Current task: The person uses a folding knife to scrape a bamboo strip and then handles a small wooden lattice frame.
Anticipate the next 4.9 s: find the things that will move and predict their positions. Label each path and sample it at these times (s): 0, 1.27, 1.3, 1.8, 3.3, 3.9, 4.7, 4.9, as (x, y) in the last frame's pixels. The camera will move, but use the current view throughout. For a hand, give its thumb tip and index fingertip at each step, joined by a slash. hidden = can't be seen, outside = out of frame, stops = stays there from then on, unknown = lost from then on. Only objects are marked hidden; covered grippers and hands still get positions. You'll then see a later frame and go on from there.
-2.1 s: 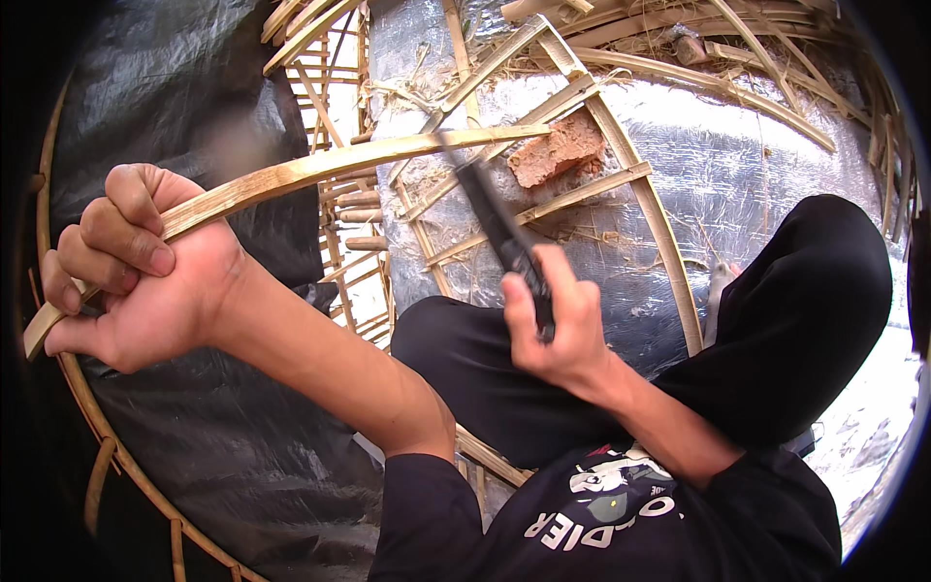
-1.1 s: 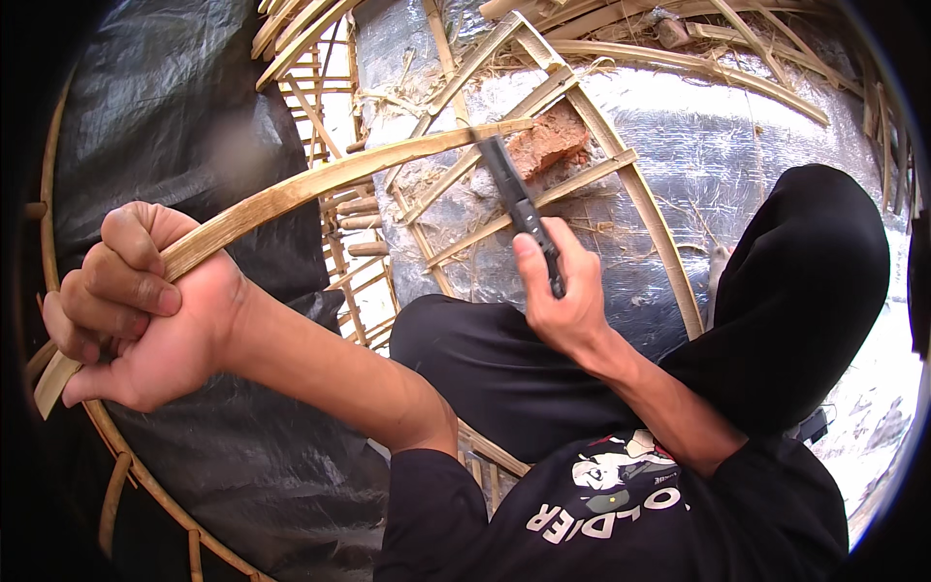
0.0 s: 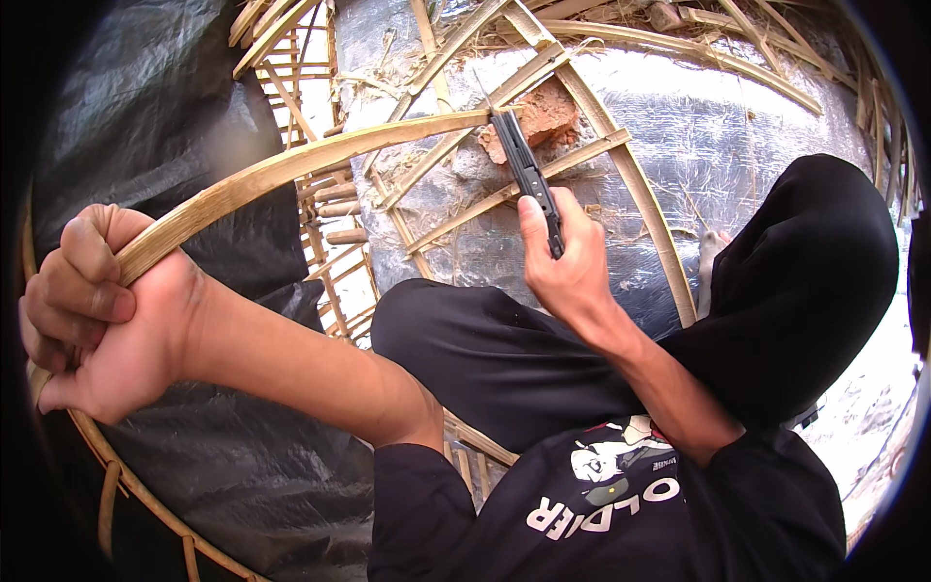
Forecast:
long bamboo strip: (262, 178) (253, 199) (253, 200) (247, 217) (256, 201) (260, 200) (266, 215) (263, 197)
black folding knife: (522, 163) (403, 231) (406, 226) (384, 257) (535, 175) (435, 239) (493, 202) (445, 241)
right hand: (520, 212)/(533, 212) (455, 308)/(464, 286) (456, 306)/(464, 286) (444, 338)/(459, 304) (541, 207)/(542, 230) (470, 299)/(483, 278) (509, 251)/(510, 259) (479, 312)/(491, 299)

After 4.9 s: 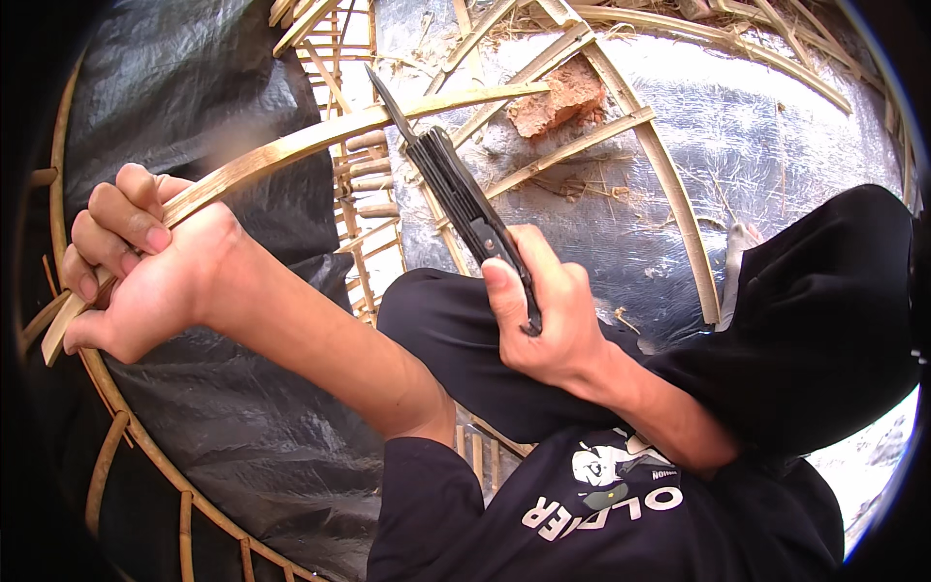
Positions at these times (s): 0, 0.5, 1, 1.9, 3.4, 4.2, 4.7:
long bamboo strip: (291, 145) (265, 163) (262, 162) (286, 160) (287, 159) (298, 156) (301, 161)
black folding knife: (460, 196) (489, 186) (485, 181) (485, 189) (504, 162) (451, 189) (491, 165)
left hand: (69, 353)/(96, 274) (68, 343)/(98, 263) (75, 330)/(107, 258) (78, 330)/(112, 263) (68, 350)/(99, 274) (61, 348)/(94, 279) (60, 366)/(93, 302)
right hand: (487, 268)/(502, 258) (500, 261)/(516, 254) (494, 259)/(510, 263) (493, 254)/(515, 268) (504, 215)/(525, 238) (480, 253)/(514, 259) (504, 228)/(525, 239)

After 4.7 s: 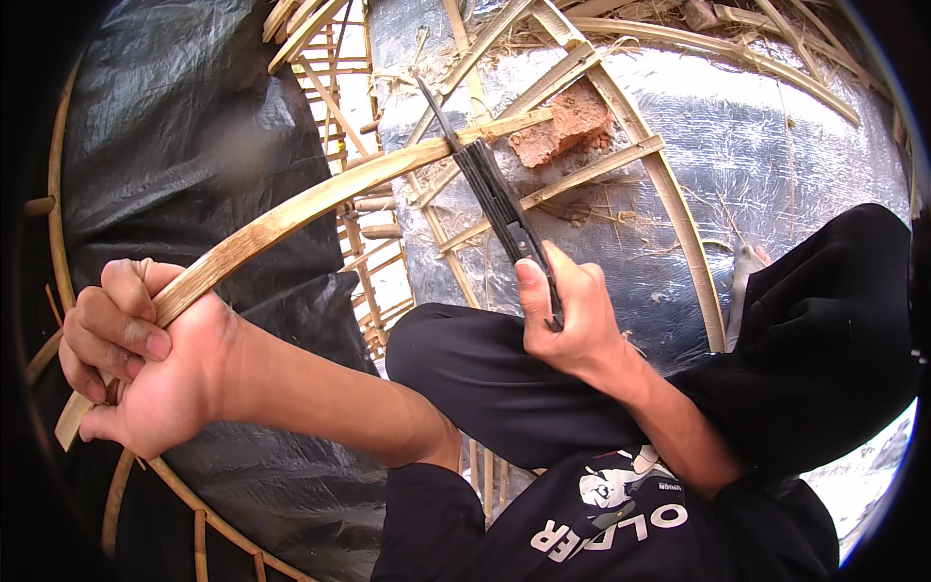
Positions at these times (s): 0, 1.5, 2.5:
black folding knife: (498, 204) (467, 218) (520, 192)
left hand: (78, 429)/(102, 376) (87, 380)/(116, 333) (105, 369)/(134, 315)
right hand: (512, 272)/(533, 280) (500, 286)/(525, 294) (523, 247)/(545, 272)

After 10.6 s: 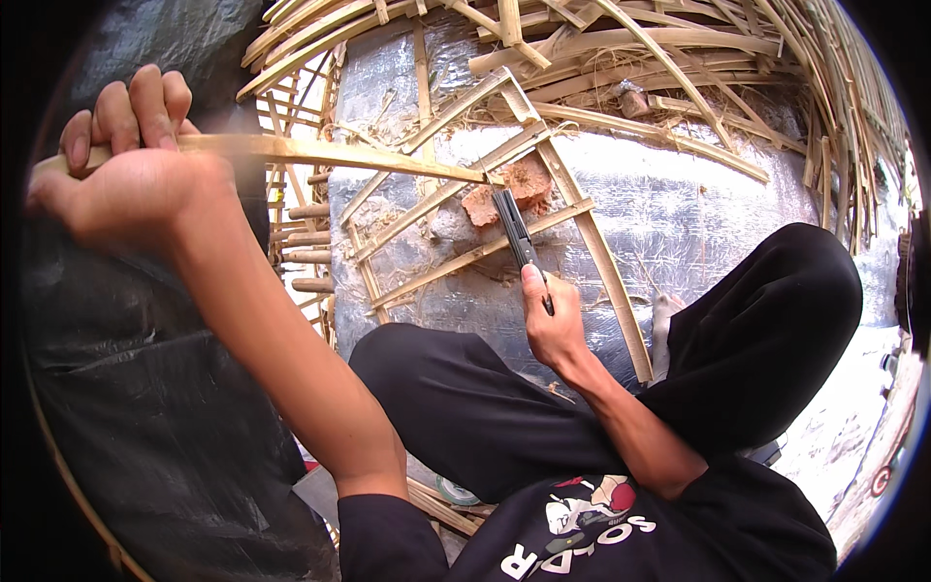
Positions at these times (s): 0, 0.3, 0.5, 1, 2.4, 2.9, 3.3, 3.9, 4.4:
long bamboo strip: (284, 148) (282, 147) (283, 153) (286, 157) (284, 175) (285, 179) (283, 174) (289, 178) (291, 177)
black folding knife: (516, 236) (515, 233) (540, 216) (510, 228) (484, 245) (489, 244) (494, 240) (469, 246) (497, 238)
left hand: (60, 150)/(95, 144) (65, 148)/(93, 145) (71, 149)/(90, 159) (69, 160)/(88, 161) (41, 246)/(92, 193) (43, 255)/(94, 204) unknown
right hand: (522, 268)/(532, 304) (515, 269)/(527, 299) (530, 273)/(534, 300) (520, 263)/(535, 299) (492, 289)/(505, 316) (485, 290)/(498, 313) (486, 283)/(497, 311) (477, 295)/(496, 314) (497, 281)/(513, 305)

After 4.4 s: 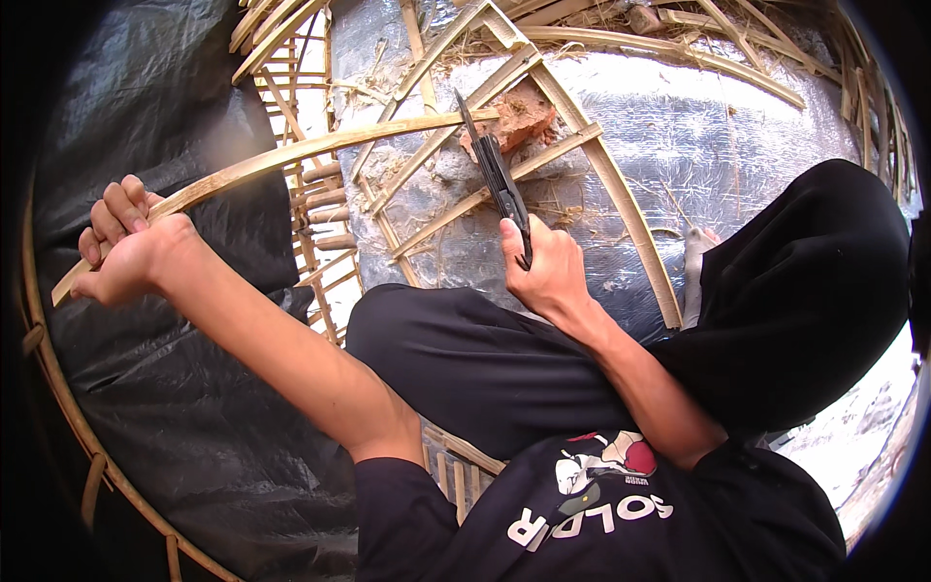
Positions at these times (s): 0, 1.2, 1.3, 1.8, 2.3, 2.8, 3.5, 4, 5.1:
long bamboo strip: (269, 160) (272, 163) (273, 165) (276, 157) (281, 168) (280, 163) (226, 87) (178, 180) (209, 188)
black folding knife: (498, 179) (489, 175) (490, 178) (501, 176) (495, 181) (495, 175) (507, 156) (509, 128) (503, 137)
left hand: (70, 290)/(100, 248) (78, 293)/(108, 254) (82, 292)/(113, 253) (79, 287)/(110, 248) (100, 288)/(127, 252) (97, 273)/(121, 237) (216, 45)/(257, 79) (131, 165)/(169, 185) (126, 234)/(161, 251)
right hand: (501, 224)/(523, 249) (485, 218)/(509, 242) (484, 221)/(508, 250) (498, 220)/(518, 249) (496, 223)/(516, 250) (496, 219)/(517, 245) (512, 193)/(523, 222) (517, 176)/(541, 189) (495, 200)/(512, 207)

